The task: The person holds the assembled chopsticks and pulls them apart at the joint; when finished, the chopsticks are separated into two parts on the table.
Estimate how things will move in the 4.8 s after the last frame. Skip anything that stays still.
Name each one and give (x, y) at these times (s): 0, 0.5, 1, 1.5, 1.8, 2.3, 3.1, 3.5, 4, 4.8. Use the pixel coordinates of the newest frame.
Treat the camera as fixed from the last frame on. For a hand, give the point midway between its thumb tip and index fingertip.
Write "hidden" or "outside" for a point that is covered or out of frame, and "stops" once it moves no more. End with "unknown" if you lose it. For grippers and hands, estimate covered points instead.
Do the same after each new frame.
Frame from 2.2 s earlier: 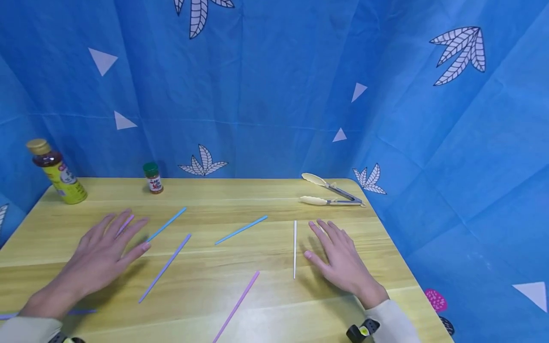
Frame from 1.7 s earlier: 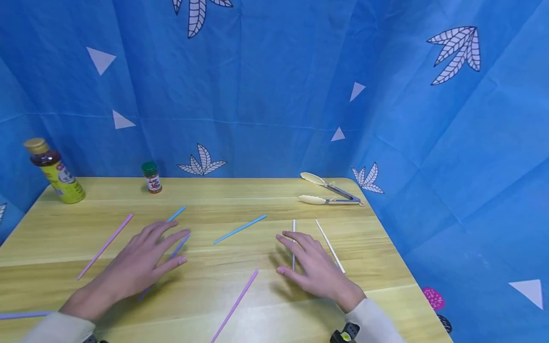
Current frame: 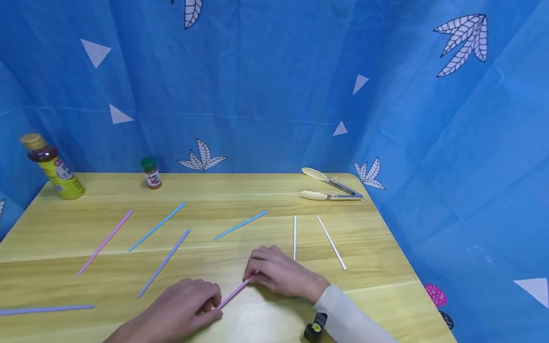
pink chopstick, thick half: (246, 283) (250, 273) (248, 269) (249, 266) (266, 254) (271, 241) (267, 245) stops
pink chopstick, thin half: (220, 307) (218, 283) (217, 274) (219, 269) (207, 262) (195, 245) (204, 251) stops
left hand: (222, 309) (219, 285) (230, 276) (232, 269) (217, 263) (205, 246) (211, 253) (213, 248) (223, 226) (233, 229)
right hand: (249, 279) (251, 271) (248, 270) (247, 267) (262, 256) (267, 241) (263, 246) (264, 235) (264, 212) (258, 217)

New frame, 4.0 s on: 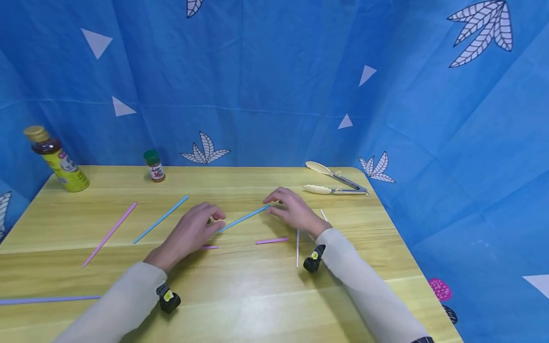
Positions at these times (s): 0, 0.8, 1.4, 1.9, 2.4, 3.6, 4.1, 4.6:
blue chopstick, thick half: (257, 212) (257, 214) (258, 216) (259, 232) (258, 243) (255, 247) (270, 243) (284, 239)
blue chopstick, thin half: (232, 225) (234, 225) (229, 220) (229, 236) (228, 246) (226, 249) (207, 247) (188, 244)
left hand: (227, 221) (237, 224) (233, 220) (238, 237) (241, 247) (238, 250) unknown
right hand: (268, 206) (262, 212) (262, 216) (260, 232) (250, 246) (249, 248) unknown

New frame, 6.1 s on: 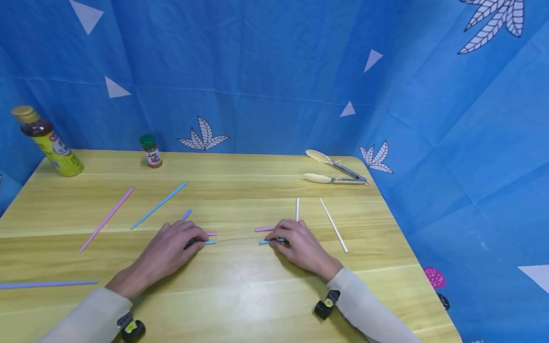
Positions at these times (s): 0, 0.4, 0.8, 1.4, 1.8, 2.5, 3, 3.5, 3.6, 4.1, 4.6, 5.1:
white chopstick, thick half: (298, 211) (298, 211) (297, 212) (298, 206) (293, 199) (267, 214) (261, 228) (256, 236) (255, 237) (256, 239) (290, 219) (277, 214)
white chopstick, thin half: (297, 242) (297, 242) (297, 241) (307, 234) (315, 229) (240, 246) (227, 239) (223, 238) (223, 238) (225, 239) (196, 223) (205, 219)
left hand: (209, 242) (209, 242) (209, 242) (208, 242) (209, 242) (223, 238) (233, 241) (234, 240) (235, 240) (234, 239) (207, 224) (210, 220)
right hand: (272, 239) (296, 211) (300, 216) (306, 210) (298, 200) (261, 221) (249, 233) (246, 239) (246, 239) (250, 240) (283, 219) (274, 215)

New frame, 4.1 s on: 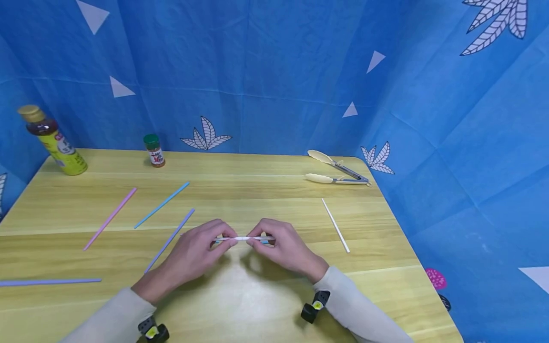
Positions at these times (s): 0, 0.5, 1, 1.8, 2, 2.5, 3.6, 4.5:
white chopstick, thick half: (259, 238) (293, 218) (279, 214) (271, 220) stops
white chopstick, thin half: (228, 238) (199, 222) (208, 218) (207, 224) stops
white chopstick, thick half: (329, 212) (329, 212) (329, 212) (329, 212) (329, 212) hidden (316, 213) (241, 224)
left hand: (237, 239) (210, 223) (213, 219) (212, 224) (212, 224) (212, 224) (212, 223) (229, 210)
right hand: (253, 240) (285, 219) (276, 214) (267, 220) (268, 219) (306, 209) (329, 215) (263, 220)

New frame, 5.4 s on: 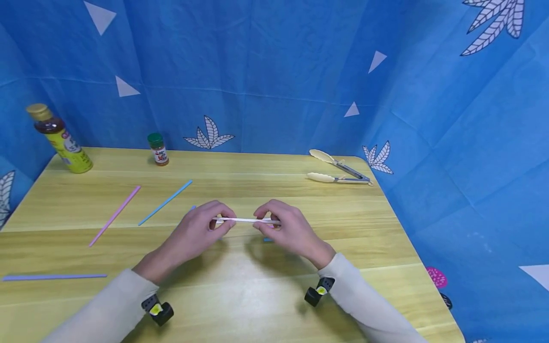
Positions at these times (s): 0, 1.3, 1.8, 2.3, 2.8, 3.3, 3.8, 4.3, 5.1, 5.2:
white chopstick, thick half: (262, 221) (289, 208) (276, 207) (270, 210) stops
white chopstick, thin half: (230, 219) (215, 213) (217, 208) (217, 212) (214, 213) (213, 214) (207, 213) stops
purple chopstick, thick half: hidden hidden hidden hidden hidden hidden (189, 209) (182, 217) (200, 203) (210, 205)
purple chopstick, thin half: (160, 254) (160, 254) (160, 254) (160, 254) (160, 254) (160, 254) (160, 254) (159, 251) (173, 213) (182, 214)
left hand: (238, 222) (222, 213) (222, 208) (222, 212) (219, 213) (216, 213) (194, 214) (183, 221) (191, 210) (200, 211)
right hand: (256, 221) (283, 209) (274, 207) (266, 211) (269, 211) (269, 211) (269, 210) (269, 210) (268, 202) (266, 201)

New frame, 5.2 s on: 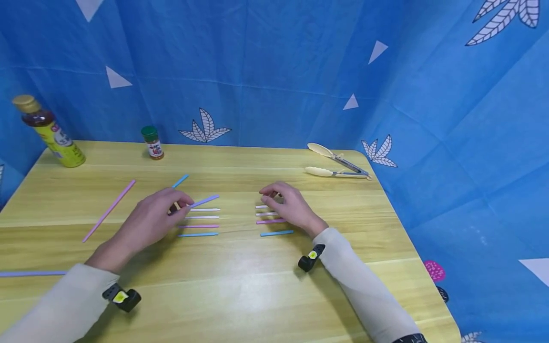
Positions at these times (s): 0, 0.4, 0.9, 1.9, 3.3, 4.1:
purple chopstick, thick half: (205, 201) (241, 210) (248, 210) (264, 207) (267, 199) (267, 199)
purple chopstick, thin half: (176, 211) (213, 215) (217, 213) (203, 207) (206, 198) (205, 201)
left hand: (194, 208) (224, 214) (228, 215) (216, 209) (215, 198) (207, 192)
right hand: (263, 197) (246, 209) (251, 213) (262, 211) (264, 199) (265, 199)

